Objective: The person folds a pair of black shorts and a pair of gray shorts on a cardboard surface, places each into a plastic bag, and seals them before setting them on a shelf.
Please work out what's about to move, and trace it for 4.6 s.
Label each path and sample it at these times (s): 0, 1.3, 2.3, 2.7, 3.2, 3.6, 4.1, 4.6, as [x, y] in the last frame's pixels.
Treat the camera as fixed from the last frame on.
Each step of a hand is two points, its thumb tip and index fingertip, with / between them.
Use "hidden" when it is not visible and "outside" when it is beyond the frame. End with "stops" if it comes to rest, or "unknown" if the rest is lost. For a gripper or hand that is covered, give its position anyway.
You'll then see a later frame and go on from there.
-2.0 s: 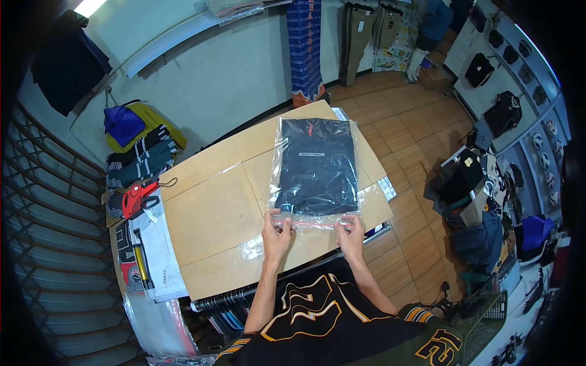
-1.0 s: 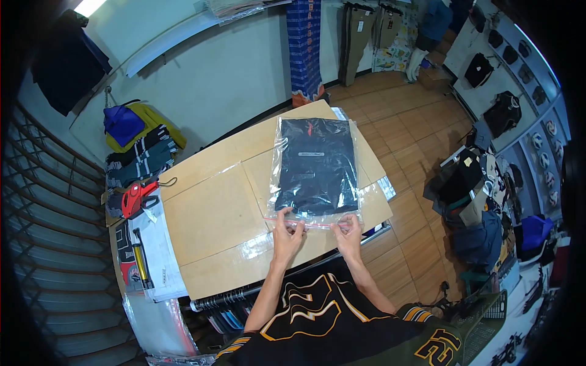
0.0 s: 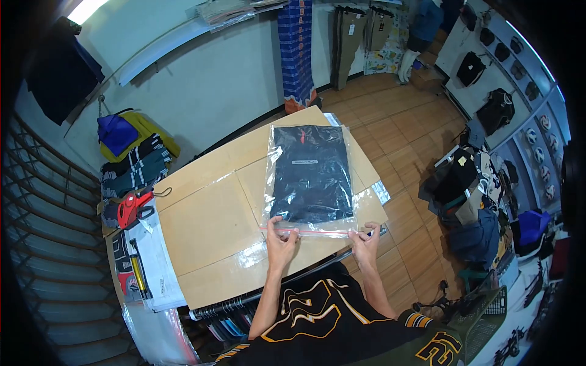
black shorts in clear zip bag: [310, 178] [430, 219] [419, 128] [384, 107] [324, 66] [277, 42] [194, 18] [183, 29]
left hand: [295, 229]/[282, 218] [414, 199]/[409, 196] [406, 114]/[401, 112] [369, 96]/[359, 99] [315, 66]/[306, 67] [266, 45]/[256, 46] [175, 25]/[164, 29] [168, 44]/[161, 44]
right hand: [350, 232]/[365, 225] [443, 229]/[439, 217] [431, 131]/[428, 137] [390, 103]/[387, 106] [329, 62]/[325, 65] [279, 39]/[269, 41] [205, 10]/[200, 8] [194, 28]/[195, 28]

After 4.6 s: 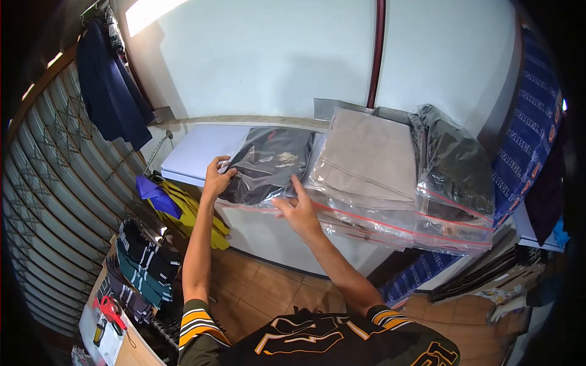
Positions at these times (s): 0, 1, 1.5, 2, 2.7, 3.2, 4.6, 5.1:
left hand: [235, 171]/[229, 157] outside outside outside outside outside unknown
right hand: [270, 203]/[289, 181] [347, 319]/[343, 317] [349, 365]/[347, 364] outside outside unknown

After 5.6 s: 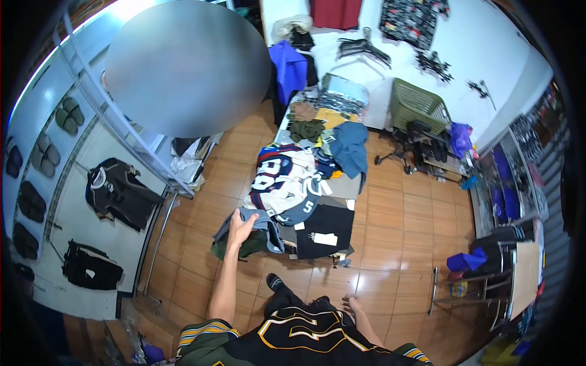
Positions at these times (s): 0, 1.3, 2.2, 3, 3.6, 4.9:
gray shorts: [255, 227] [478, 310] [533, 280] [523, 272] [523, 273] [528, 272]
left hand: [254, 214]/[246, 212] [478, 295]/[486, 291] [537, 261]/[540, 256] [527, 244]/[530, 241] [487, 195]/[485, 194] [534, 263]/[535, 265]
right hand: [347, 296]/[344, 297] [487, 307]/[492, 306] [529, 311]/[533, 310] [528, 284]/[530, 291] [520, 273]/[521, 284] [529, 262]/[530, 271]

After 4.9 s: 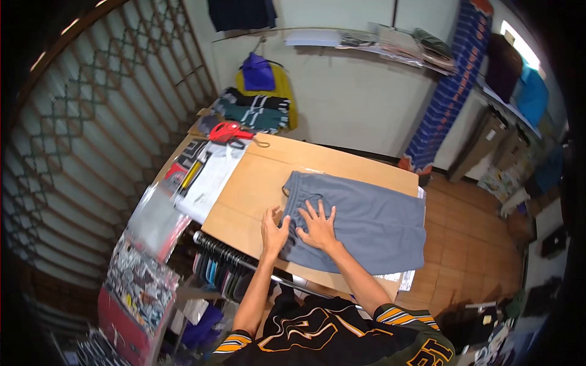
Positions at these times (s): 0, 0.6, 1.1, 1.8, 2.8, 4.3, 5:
gray shorts: [355, 224] [345, 220] [337, 215] [335, 218] [307, 207] [302, 210] [299, 208]
cardboard folding board: [307, 209] [307, 209] [307, 209] [307, 209] [307, 209] [307, 209] [321, 213]
left hand: [288, 217]/[276, 207] [295, 195]/[289, 193] [297, 187]/[286, 183] [295, 182]/[289, 175] [278, 193]/[278, 174] [273, 200]/[272, 179] [256, 192]/[256, 181]
right hand: [298, 231]/[302, 209] [290, 218]/[300, 204] [305, 214]/[316, 203] [345, 238]/[358, 231] [368, 223]/[385, 217] [351, 230]/[370, 220] [407, 258]/[426, 264]

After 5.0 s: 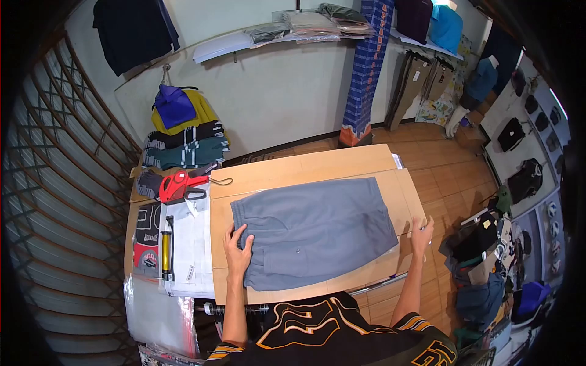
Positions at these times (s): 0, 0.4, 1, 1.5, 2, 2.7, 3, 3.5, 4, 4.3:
gray shorts: [312, 232] [317, 229] [269, 277] [269, 277] [271, 240] [271, 238] [279, 227] [282, 226] [275, 227] [275, 227]
cardboard folding board: [316, 221] [320, 218] [303, 220] [317, 216] [313, 219] stops
left hand: [252, 237]/[245, 227] [244, 236]/[234, 225] [211, 253]/[217, 251] [233, 258]/[225, 247] [272, 254]/[249, 238] [268, 230]/[238, 218] [281, 213]/[261, 195] [284, 215]/[272, 197] [208, 259]/[205, 256] [185, 302]/[176, 301]
right hand: [415, 219]/[431, 215] [435, 223]/[415, 208] [292, 264]/[295, 239] [326, 250]/[333, 259] [295, 224]/[295, 216] [281, 229]/[285, 207] [296, 250]/[311, 226] [289, 226]/[297, 203] [278, 207]/[279, 187] unknown

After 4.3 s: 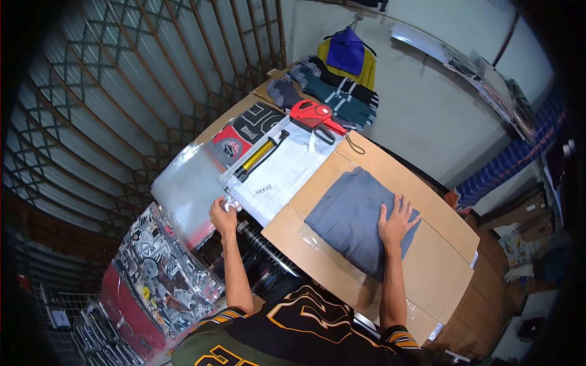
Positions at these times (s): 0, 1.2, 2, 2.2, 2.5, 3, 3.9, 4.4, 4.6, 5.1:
clear plastic zip bag: [191, 194] [195, 195] [328, 232] [373, 256] [412, 281] [463, 288] [461, 292] [462, 294] [458, 295] [444, 284]
left hand: [233, 206]/[226, 198] [219, 212]/[216, 211] [364, 237]/[359, 231] [409, 271]/[407, 264] [433, 318]/[441, 291] [434, 326]/[444, 319] [477, 268]/[476, 263] [476, 264]/[474, 261] [472, 262]/[472, 260] [447, 241]/[448, 239]

